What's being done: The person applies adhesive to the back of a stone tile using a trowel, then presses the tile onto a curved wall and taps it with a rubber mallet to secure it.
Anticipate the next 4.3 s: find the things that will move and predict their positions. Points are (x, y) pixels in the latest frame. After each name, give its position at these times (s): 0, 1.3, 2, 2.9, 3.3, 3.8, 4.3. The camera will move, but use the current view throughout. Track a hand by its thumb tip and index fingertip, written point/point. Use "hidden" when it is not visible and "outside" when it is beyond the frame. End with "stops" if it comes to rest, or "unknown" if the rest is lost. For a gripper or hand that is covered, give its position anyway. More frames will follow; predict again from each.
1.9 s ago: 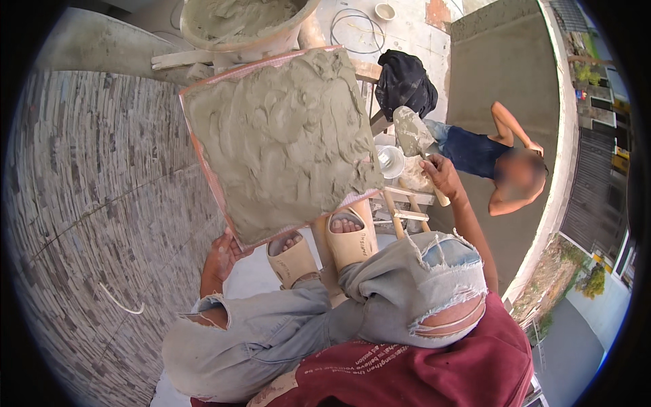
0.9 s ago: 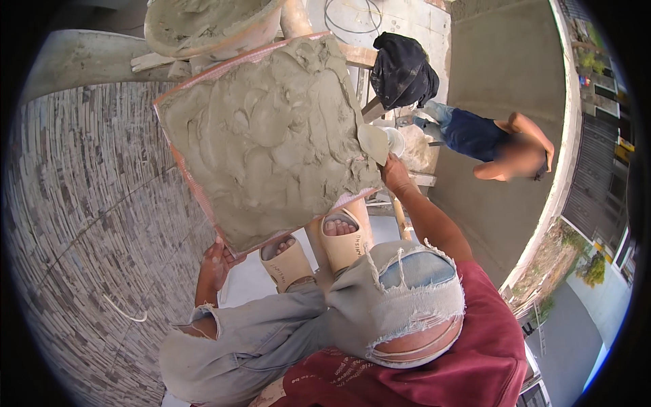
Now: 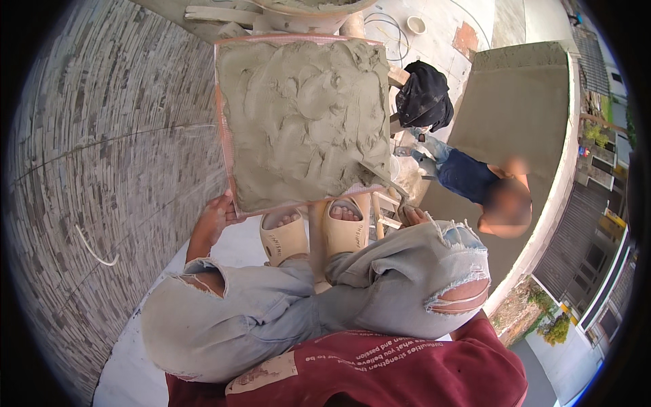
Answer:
wooden-handled trowel: (393, 186) (346, 98) outside (370, 96) (368, 111) (380, 119) (356, 91)
left hand: (226, 189)/(240, 197) (236, 183)/(247, 194) (242, 189)/(253, 194) (240, 184)/(246, 191) stops
right hand: (405, 227)/(405, 213) (367, 114)/(371, 102) outside (393, 122)/(391, 105) (389, 133)/(388, 120) (393, 154)/(393, 137) (365, 126)/(367, 110)

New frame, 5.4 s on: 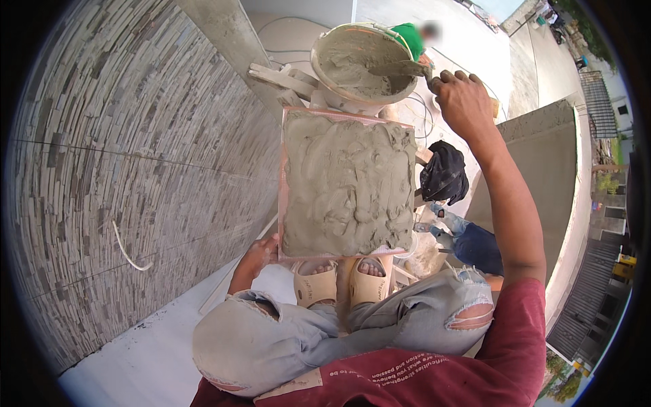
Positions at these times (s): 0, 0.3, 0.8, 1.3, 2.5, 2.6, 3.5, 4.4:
stone-patterned square tile: (347, 185) (346, 188) (345, 188) (345, 190) (377, 405) outside outside (124, 287)
wooden-handled trowel: (417, 70) (401, 72) stops
left hand: (275, 233)/(281, 243) (273, 235)/(280, 243) (271, 210)/(283, 212) (273, 183)/(290, 185) (212, 366)/(242, 371) (196, 372)/(225, 372) (119, 371)/(147, 364) (56, 340)/(89, 337)
right hand: (443, 92)/(442, 90) (424, 109)/(421, 102) (418, 208)/(411, 212) (416, 207)/(409, 211) (520, 369)/(499, 372) (520, 372)/(498, 374) (593, 347)/(561, 345) (495, 14)/(466, 32)

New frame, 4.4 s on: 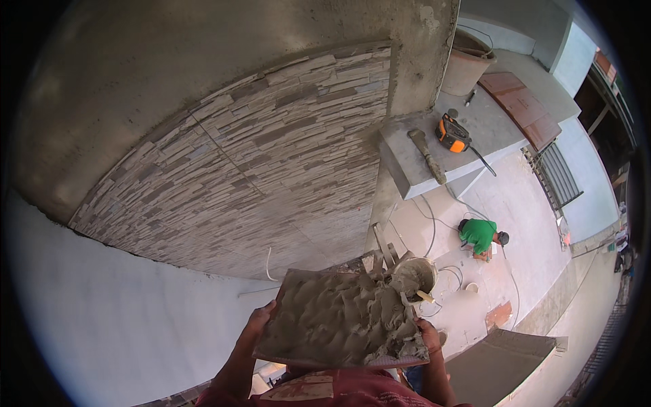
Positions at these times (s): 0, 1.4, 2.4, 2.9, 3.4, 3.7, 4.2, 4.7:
stone-patterned square tile: (341, 318) (218, 90) outside outside outside outside outside outside
left hand: (271, 300)/(277, 304) (96, 154)/(128, 142) (102, 112)/(140, 92) (103, 91)/(143, 78) (97, 44)/(133, 49) (122, 27)/(144, 59) (170, 38)/(148, 67) (160, 47)/(143, 73)
right hand: (415, 319)/(409, 317) (487, 48)/(474, 69) outside/(465, 2) outside outside outside outside outside

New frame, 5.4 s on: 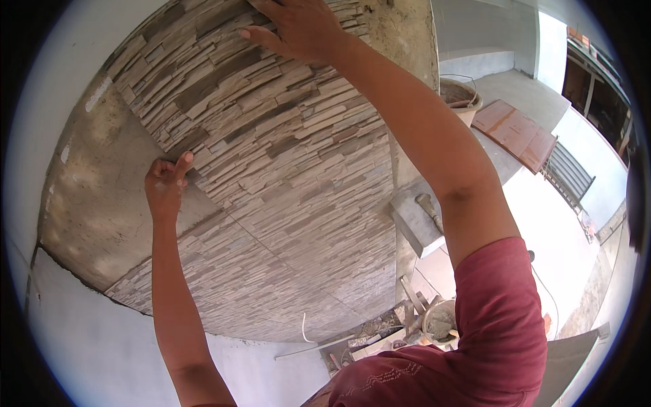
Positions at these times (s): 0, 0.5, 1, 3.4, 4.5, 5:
stone-patterned square tile: (249, 92) (265, 108) (258, 118) hidden hidden hidden
left hand: (186, 153)/(172, 174) (183, 151)/(170, 172) (180, 155)/(169, 169) outside outside outside
right hand: (250, 20)/outside (484, 194)/(487, 189) (429, 363)/(438, 364) (290, 199)/(286, 174) (432, 353)/(438, 352) (431, 347)/(436, 343)

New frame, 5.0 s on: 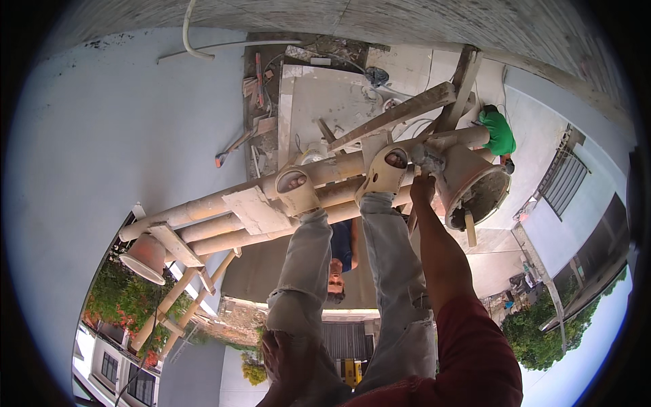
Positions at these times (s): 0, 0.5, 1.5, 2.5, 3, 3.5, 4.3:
rubber mallet with wooden handle: (424, 169) (433, 216) hidden hidden hidden hidden hidden
left hand: (315, 344)/(276, 327) (311, 320)/(285, 289) unknown
right hand: (414, 180)/(422, 179) (436, 251)/(444, 261) unknown

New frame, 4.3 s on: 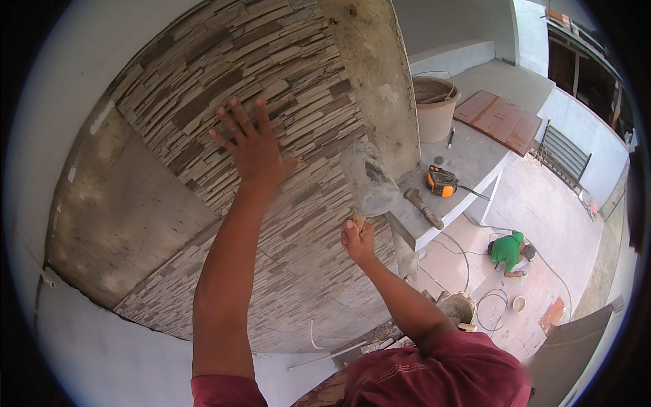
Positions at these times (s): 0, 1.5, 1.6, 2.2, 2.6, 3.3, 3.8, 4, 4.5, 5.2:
stone-patterned square tile: (239, 97) (232, 95) (225, 92) (244, 118) (251, 126) (235, 108) (227, 90) (228, 97) (237, 92) (231, 99)
rubber mallet with wooden handle: (366, 195) (304, 67) (313, 68) (336, 173) (332, 143) (349, 84) (327, 42) (334, 34) (269, 48) (327, 144)
left hand: (295, 163)/(252, 98) (287, 167)/(246, 105) (279, 165)/(251, 99) (262, 162)/(249, 98) (220, 156)/(215, 102) (227, 171)/(221, 105) (227, 171)/(220, 101) (230, 170)/(223, 102) (222, 150)/(226, 96) (220, 169)/(217, 98)
right hand: (343, 217)/(342, 231) (312, 113)/(313, 141) (320, 119)/(319, 144) (326, 198)/(331, 209) (338, 183)/(340, 199) (338, 138)/(323, 151) (337, 80)/(331, 113) (335, 84)/(325, 114) (298, 89)/(306, 113) (321, 177)/(319, 186)

